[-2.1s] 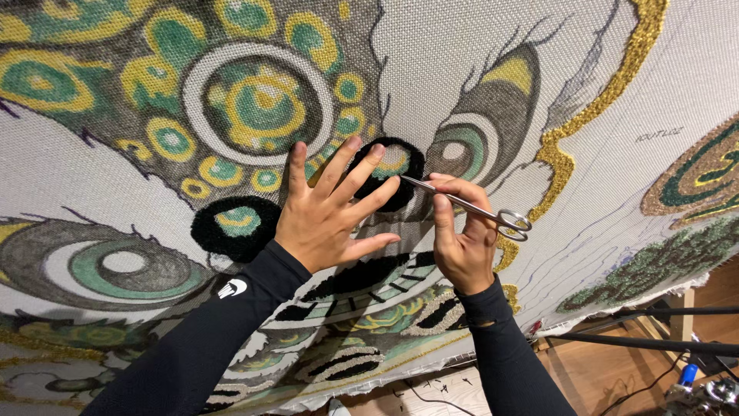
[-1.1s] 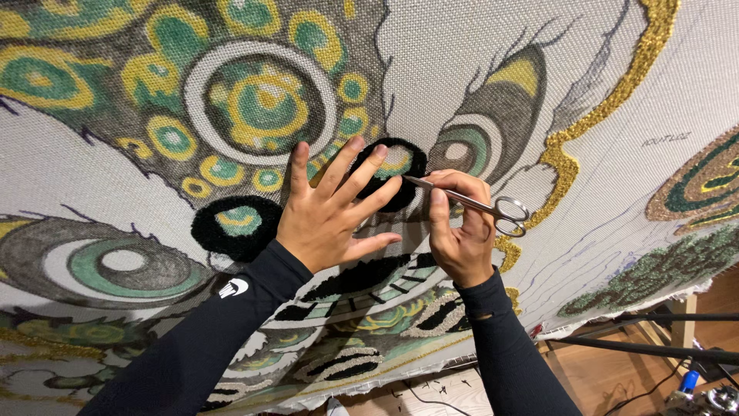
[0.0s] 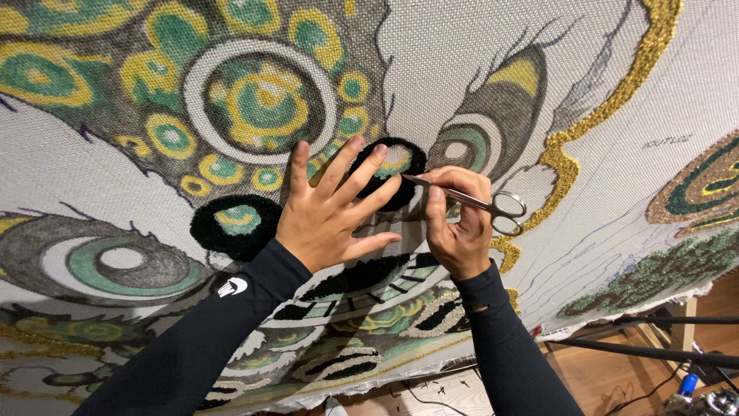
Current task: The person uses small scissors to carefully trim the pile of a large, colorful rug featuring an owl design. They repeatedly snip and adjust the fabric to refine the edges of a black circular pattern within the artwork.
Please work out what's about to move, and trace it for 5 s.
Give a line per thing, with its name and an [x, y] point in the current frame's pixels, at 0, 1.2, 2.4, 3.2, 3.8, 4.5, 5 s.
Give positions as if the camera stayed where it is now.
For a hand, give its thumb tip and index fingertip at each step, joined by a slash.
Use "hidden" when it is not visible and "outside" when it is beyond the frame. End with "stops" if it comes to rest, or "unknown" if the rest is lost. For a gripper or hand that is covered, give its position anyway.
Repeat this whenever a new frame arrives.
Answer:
small silver scissors: [469, 200] [456, 201] [462, 207] [459, 209] [448, 206] stops
left hand: [396, 238]/[397, 177] [396, 231]/[387, 164] [395, 220]/[393, 156] [396, 219]/[393, 155] [396, 221]/[390, 158] [396, 215]/[389, 154] [398, 215]/[391, 156]
right hand: [433, 187]/[434, 182] [422, 185]/[422, 180] [428, 192]/[428, 186] [424, 189]/[427, 184] [413, 187]/[416, 180] stops

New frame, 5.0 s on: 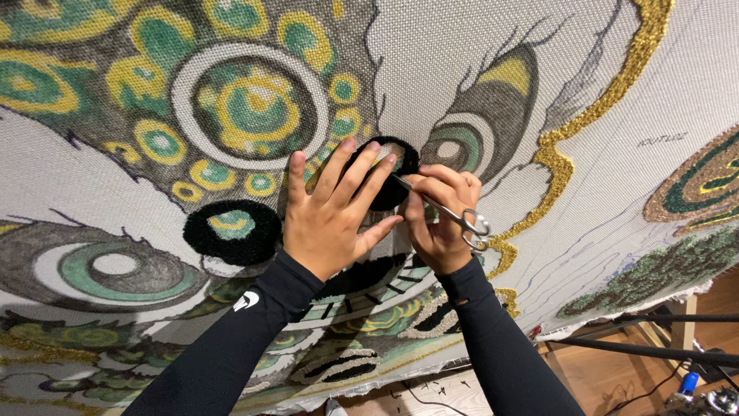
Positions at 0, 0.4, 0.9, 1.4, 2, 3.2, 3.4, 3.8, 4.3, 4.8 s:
small silver scissors: [447, 210] [453, 214] [457, 216] [455, 213] [463, 213] [450, 209] [466, 215] [460, 211] [464, 215] [459, 210]
right hand: [412, 192]/[416, 184] [421, 195]/[424, 193] [424, 196]/[429, 192] [423, 195]/[426, 189] [430, 195]/[430, 191] [415, 193]/[419, 186] [435, 197]/[435, 193] [425, 192]/[427, 188] [429, 197]/[433, 192] [425, 192]/[427, 186]

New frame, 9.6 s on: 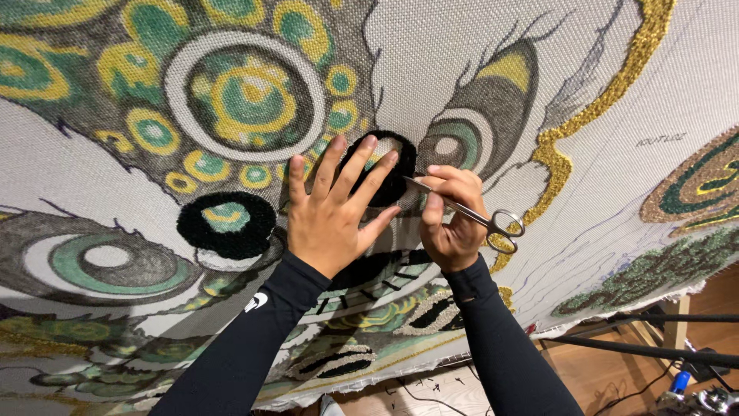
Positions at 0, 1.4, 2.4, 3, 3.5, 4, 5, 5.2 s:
small silver scissors: [464, 209] [460, 211] [459, 215] [439, 210] [452, 212] [458, 214] [451, 210] [447, 209]
right hand: [433, 191]/[434, 185] [426, 191]/[426, 187] [425, 195]/[426, 192] [408, 188]/[410, 183] [421, 193]/[423, 189] [427, 194]/[428, 190] [420, 193]/[422, 187] [413, 190]/[411, 184]

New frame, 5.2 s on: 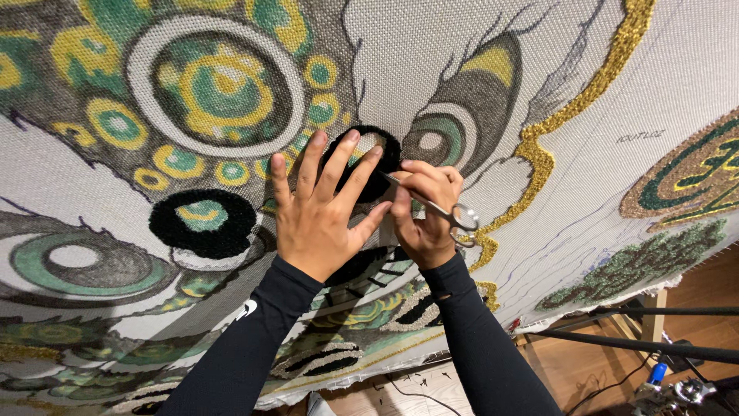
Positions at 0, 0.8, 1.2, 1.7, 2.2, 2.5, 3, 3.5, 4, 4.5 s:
right hand: [401, 188]/[399, 182] [408, 191]/[406, 182] [403, 185]/[403, 181] [408, 187]/[410, 184] [411, 191]/[417, 187] [409, 189]/[415, 185] [413, 190]/[417, 186] [399, 186]/[403, 180] stops

